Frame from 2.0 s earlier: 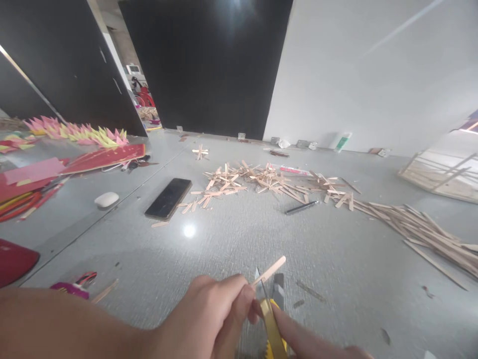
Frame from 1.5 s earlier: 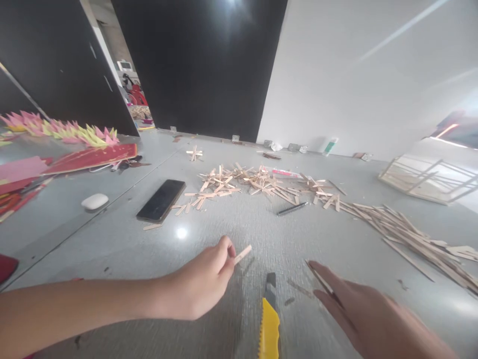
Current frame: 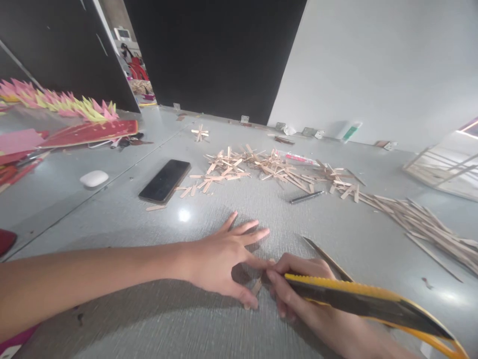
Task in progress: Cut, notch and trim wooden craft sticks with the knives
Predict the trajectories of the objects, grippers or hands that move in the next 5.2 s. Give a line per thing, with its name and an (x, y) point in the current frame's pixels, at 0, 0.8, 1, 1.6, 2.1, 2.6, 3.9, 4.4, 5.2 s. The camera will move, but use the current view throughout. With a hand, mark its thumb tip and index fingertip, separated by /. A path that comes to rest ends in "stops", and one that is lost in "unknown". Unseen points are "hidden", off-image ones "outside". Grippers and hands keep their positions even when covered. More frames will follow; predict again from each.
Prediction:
short wooden craft stick: (258, 285) (259, 288) (259, 287) (259, 287) (258, 288) (258, 289) (260, 281) (264, 266) (254, 270)
large yellow and black utility knife: (362, 302) (354, 299) (352, 296) (356, 302) (368, 327) (373, 325) (383, 306) (361, 275) (352, 276)
left hand: (261, 320)/(282, 269) (268, 325)/(278, 279) (267, 327)/(279, 279) (267, 328)/(279, 278) (268, 329)/(273, 278) (268, 324)/(276, 278) (266, 298)/(278, 265) (253, 274)/(247, 270) (243, 278)/(276, 259)
right hand: (267, 272)/(276, 298) (268, 277)/(276, 298) (266, 275)/(279, 300) (268, 275)/(277, 300) (266, 272)/(283, 301) (266, 273)/(283, 299) (271, 265)/(276, 289) (290, 251)/(282, 263) (300, 258)/(288, 270)

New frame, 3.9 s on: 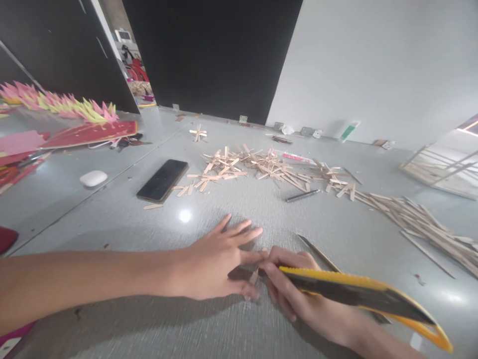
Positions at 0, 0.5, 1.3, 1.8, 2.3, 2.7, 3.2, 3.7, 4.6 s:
short wooden craft stick: (254, 277) (257, 262) (248, 266) (244, 258) (244, 256) (245, 256) (247, 265) (247, 278) (248, 281)
large yellow and black utility knife: (354, 292) (355, 280) (344, 278) (310, 244) (310, 247) (308, 258) (310, 255) (333, 283) (333, 294)
left hand: (259, 293)/(272, 262) (247, 270)/(241, 266) (237, 274)/(270, 255) (243, 276)/(261, 253) (241, 276)/(262, 254) (241, 276)/(264, 251) (243, 294)/(266, 250) (246, 315)/(270, 257) (248, 316)/(270, 262)
right hand: (264, 261)/(269, 285) (283, 248)/(275, 260) (291, 254)/(281, 266) (296, 234)/(283, 250) (301, 225)/(291, 249) (301, 232)/(294, 258) (289, 245)/(289, 256) (274, 270)/(266, 274) (269, 275)/(263, 275)

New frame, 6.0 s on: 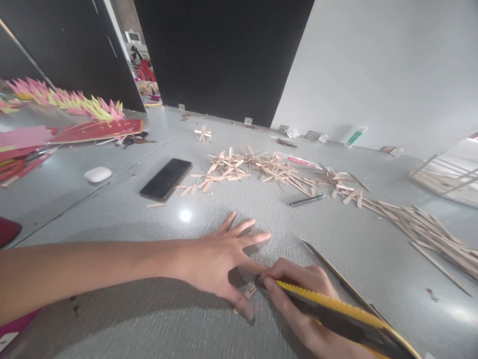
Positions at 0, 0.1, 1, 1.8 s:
large yellow and black utility knife: (340, 317) (340, 318) (337, 330) (341, 310)
left hand: (256, 337)/(283, 280) (256, 338)/(283, 285) (258, 332)/(274, 292) (264, 335)/(284, 277)

